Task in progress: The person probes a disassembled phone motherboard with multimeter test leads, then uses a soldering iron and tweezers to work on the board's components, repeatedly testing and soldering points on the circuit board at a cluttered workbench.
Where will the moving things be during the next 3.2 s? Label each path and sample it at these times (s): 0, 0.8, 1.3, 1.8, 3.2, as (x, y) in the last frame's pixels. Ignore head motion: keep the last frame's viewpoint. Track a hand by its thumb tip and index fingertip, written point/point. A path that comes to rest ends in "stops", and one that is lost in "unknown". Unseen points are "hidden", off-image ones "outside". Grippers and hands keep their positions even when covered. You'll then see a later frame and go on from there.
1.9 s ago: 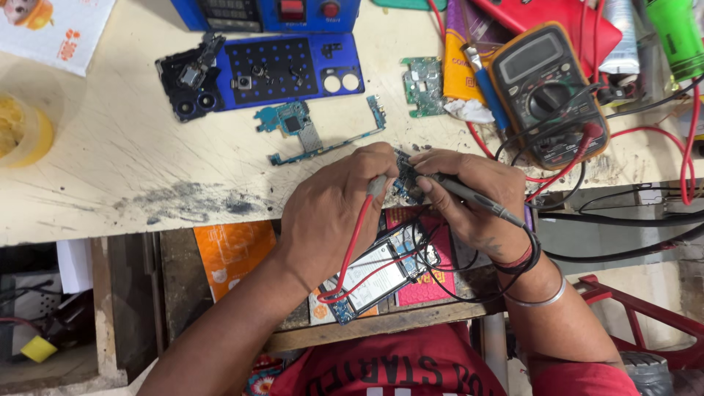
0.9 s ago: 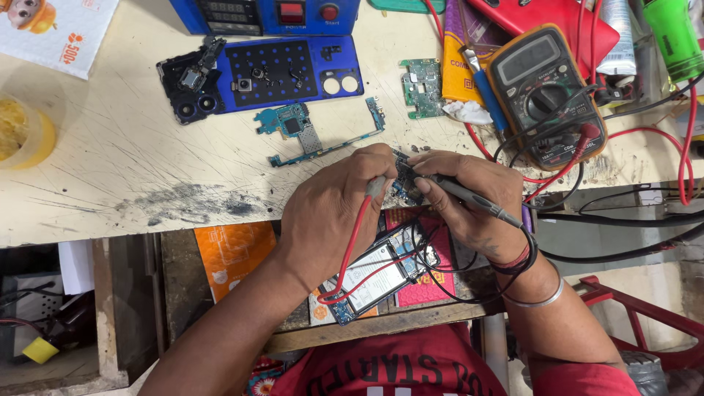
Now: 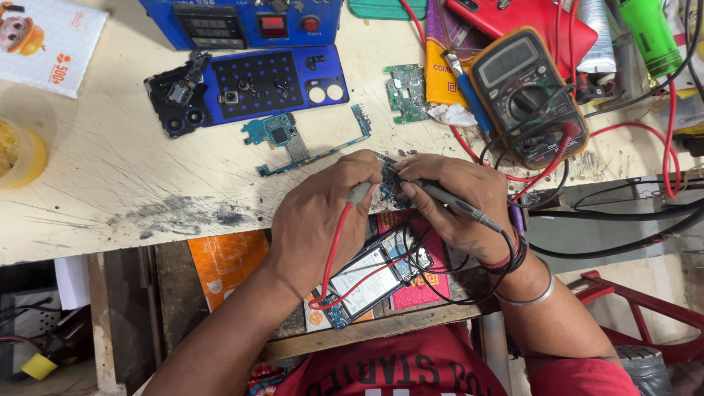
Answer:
grey multimeter probe with black lead: (452, 201) (465, 208) (471, 204) stops
left hand: (375, 185)/(366, 170) (380, 186)/(373, 166) (378, 187)/(379, 164) (385, 181)/(385, 160) (385, 177)/(380, 163)
right hand: (404, 187)/(408, 174) (417, 182)/(422, 172) (420, 177)/(428, 164) (427, 179)/(435, 163) (421, 172)/(429, 159)

